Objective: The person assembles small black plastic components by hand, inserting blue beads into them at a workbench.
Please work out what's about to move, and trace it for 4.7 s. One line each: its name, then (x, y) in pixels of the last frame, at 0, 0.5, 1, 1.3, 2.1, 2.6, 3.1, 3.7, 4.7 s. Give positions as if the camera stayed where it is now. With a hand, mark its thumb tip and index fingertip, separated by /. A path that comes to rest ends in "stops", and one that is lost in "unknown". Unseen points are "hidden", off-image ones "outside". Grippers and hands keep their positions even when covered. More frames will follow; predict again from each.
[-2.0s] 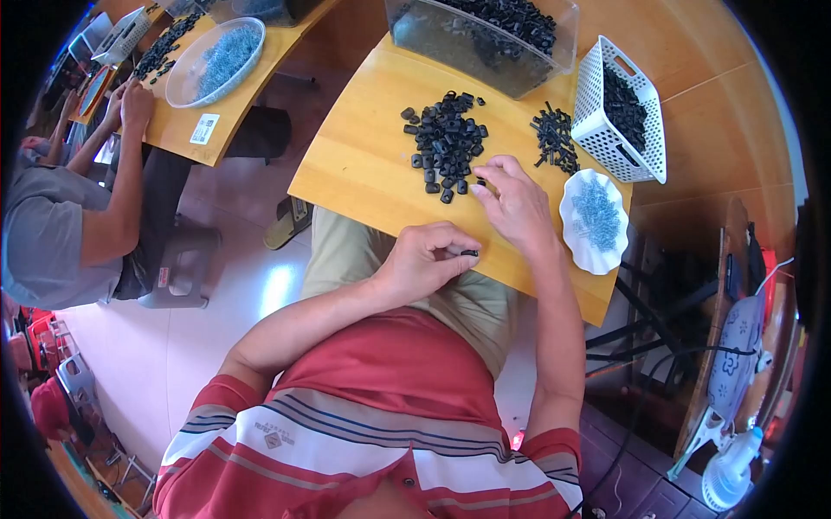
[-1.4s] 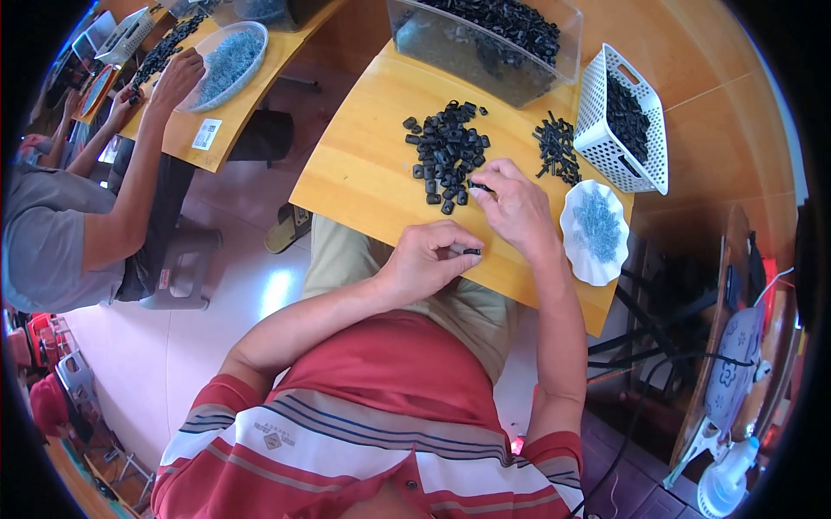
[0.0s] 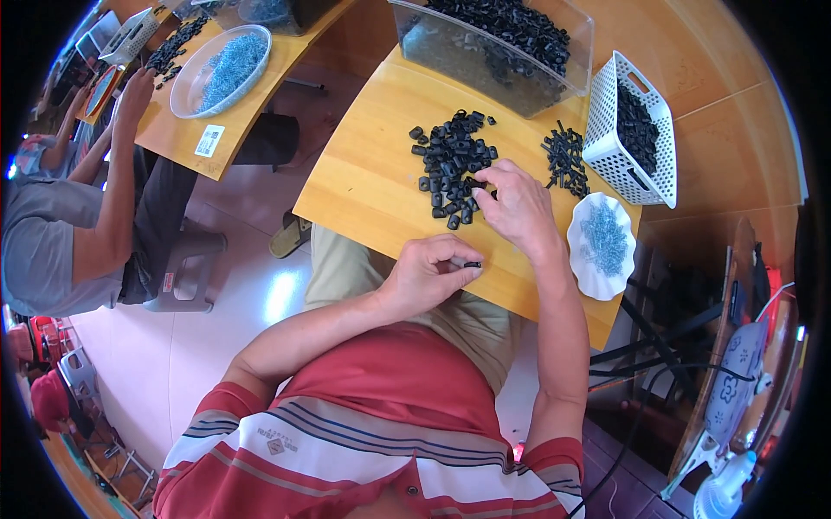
black plastic plunger pin: hidden hidden hidden hidden (474, 208) (509, 225) (520, 233) (490, 257) (487, 261)
right hand: (482, 192)/(483, 182) (489, 199)/(490, 188) (497, 190)/(480, 184) (487, 198)/(478, 191) (471, 210)/(472, 195) (513, 230)/(517, 221) (520, 238)/(518, 225) (488, 263)/(490, 253) (485, 267)/(486, 257)

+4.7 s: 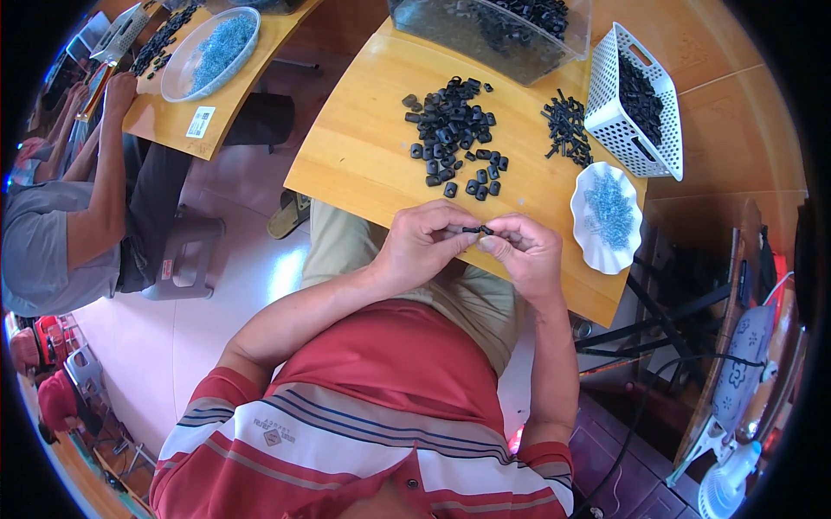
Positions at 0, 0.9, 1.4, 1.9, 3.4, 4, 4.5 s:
black plastic buckle shell: (470, 230) (471, 237) (473, 236) (472, 241) (463, 251) hidden hidden
left hand: (469, 240)/(472, 226) (469, 240)/(467, 227) (470, 241)/(463, 229) (471, 246)/(462, 235) (471, 259)/(466, 245) (464, 253)/(461, 244) (453, 241)/(449, 235)
right hand: (485, 237)/(485, 227) (480, 240)/(477, 233) (488, 234)/(478, 232) (488, 235)/(482, 234) (478, 250)/(480, 239) (655, 131)/(664, 130) (490, 202)/(490, 173)

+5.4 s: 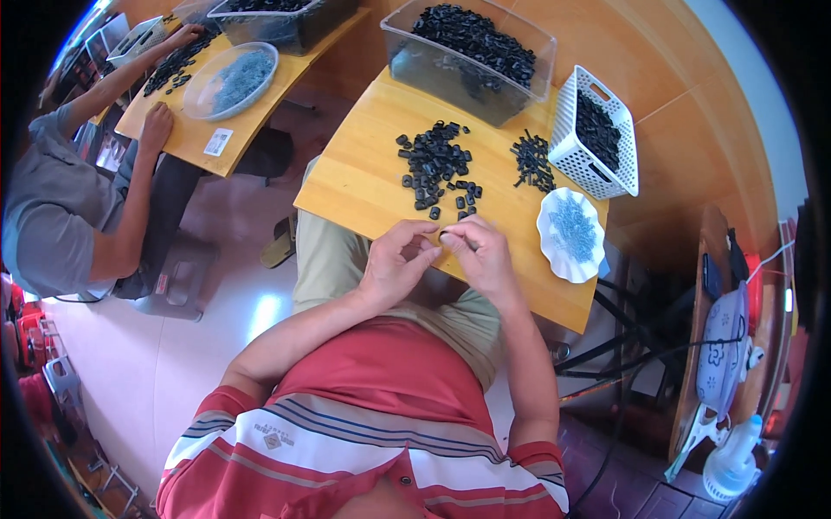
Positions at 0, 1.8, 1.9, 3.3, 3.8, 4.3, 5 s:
black plastic buckle shell: (443, 235) (460, 256) (460, 254) (466, 246) (463, 256) (457, 253) (454, 242)
left hand: (435, 249)/(434, 238) (458, 265)/(460, 253) (457, 264)/(459, 253) (464, 251)/(463, 237) (466, 261)/(460, 248) (469, 256)/(458, 247) (453, 249)/(450, 243)
right hand: (446, 236)/(447, 228) (559, 237)/(558, 235) (558, 237)/(558, 235) (476, 239)/(483, 236) (467, 255)/(477, 246) (461, 250)/(471, 247) (453, 194)/(450, 181)

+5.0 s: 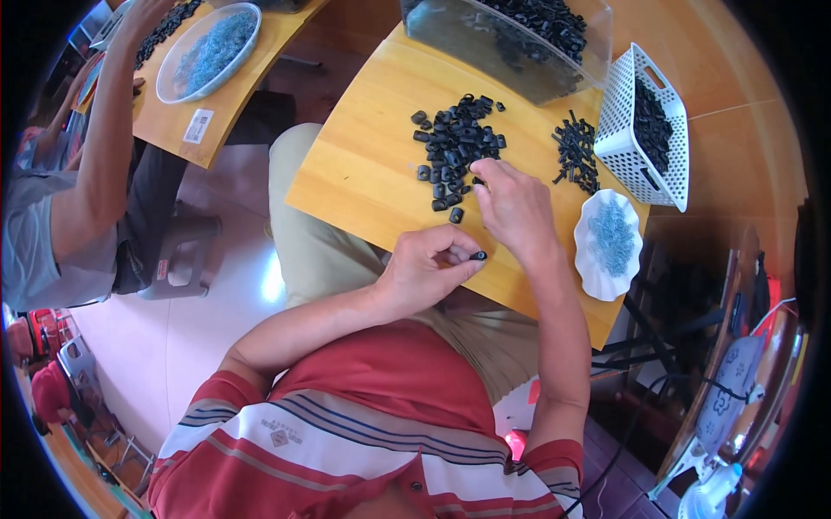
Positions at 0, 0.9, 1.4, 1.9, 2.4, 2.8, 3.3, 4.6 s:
black plastic plunger pin: (478, 182) (492, 234) (489, 254) (488, 263) (484, 266) (479, 264) (482, 260) hidden
left hand: (476, 261)/(473, 253) (477, 253)/(479, 243) (475, 259)/(476, 248) (470, 267)/(474, 253) (475, 268)/(473, 252) (474, 269)/(470, 254) (478, 268)/(482, 249) (478, 279)/(484, 266)
right hand: (481, 187)/(478, 171) (492, 241)/(494, 229) (485, 261)/(490, 251) (486, 270)/(491, 258) (483, 272)/(485, 263) (482, 265)/(478, 261) (488, 257)/(480, 254) (484, 265)/(490, 257)

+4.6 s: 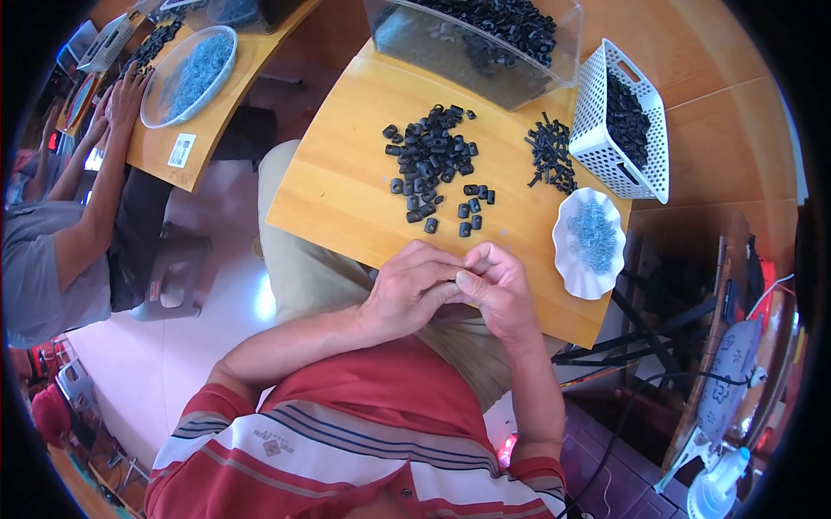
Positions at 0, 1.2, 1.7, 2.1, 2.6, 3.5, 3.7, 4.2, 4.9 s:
black plastic buckle shell: (491, 197) (492, 200) (454, 274) (458, 277) (461, 286) stops
left hand: (456, 287)/(461, 274) (453, 285)/(459, 267) (446, 269)/(450, 247) (453, 282)/(460, 269) (455, 293)/(461, 283) stops
right hand: (462, 273)/(467, 265) (495, 209)/(496, 185) (461, 285)/(463, 262) (566, 253)/(573, 239) (574, 252)/(573, 239) (572, 256)/(568, 248) (571, 258)/(566, 249) (571, 262)/(570, 246) (573, 260)/(574, 254)

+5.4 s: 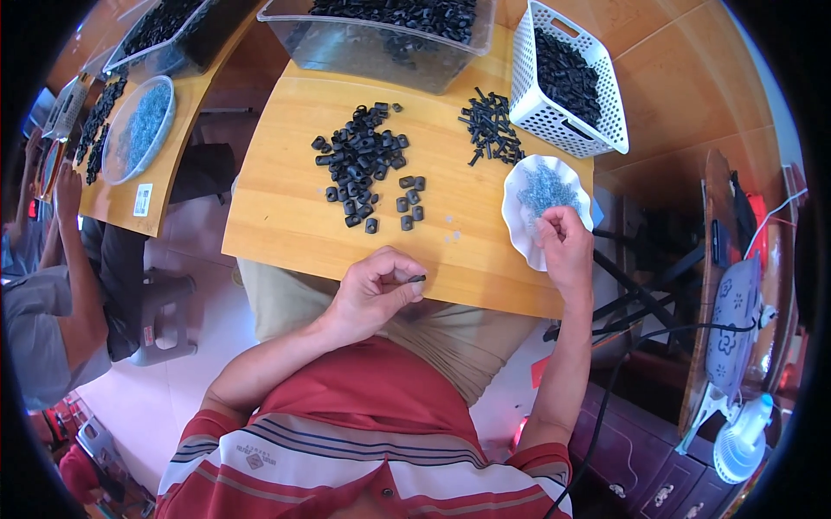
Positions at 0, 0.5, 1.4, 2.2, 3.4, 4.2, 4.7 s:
black plastic buckle shell: (415, 279) (431, 269) (521, 225) (520, 235) (518, 232) (479, 258) (426, 249)
small light blue spring: (540, 218) (543, 220) (540, 228) (541, 238) (527, 232) (488, 257) (434, 248)
left hand: (418, 289)/(422, 274) (437, 274)/(436, 265) (537, 229)/(533, 224) (534, 241)/(534, 234) (519, 239)/(524, 222) (479, 265)/(483, 250) (426, 257)/(431, 242)
right hand: (540, 223)/(543, 220) (540, 222)/(547, 216) (549, 225)/(553, 222) (549, 235)/(541, 238) (545, 242)/(553, 235) (485, 262)/(494, 258) (416, 132)/(414, 115)

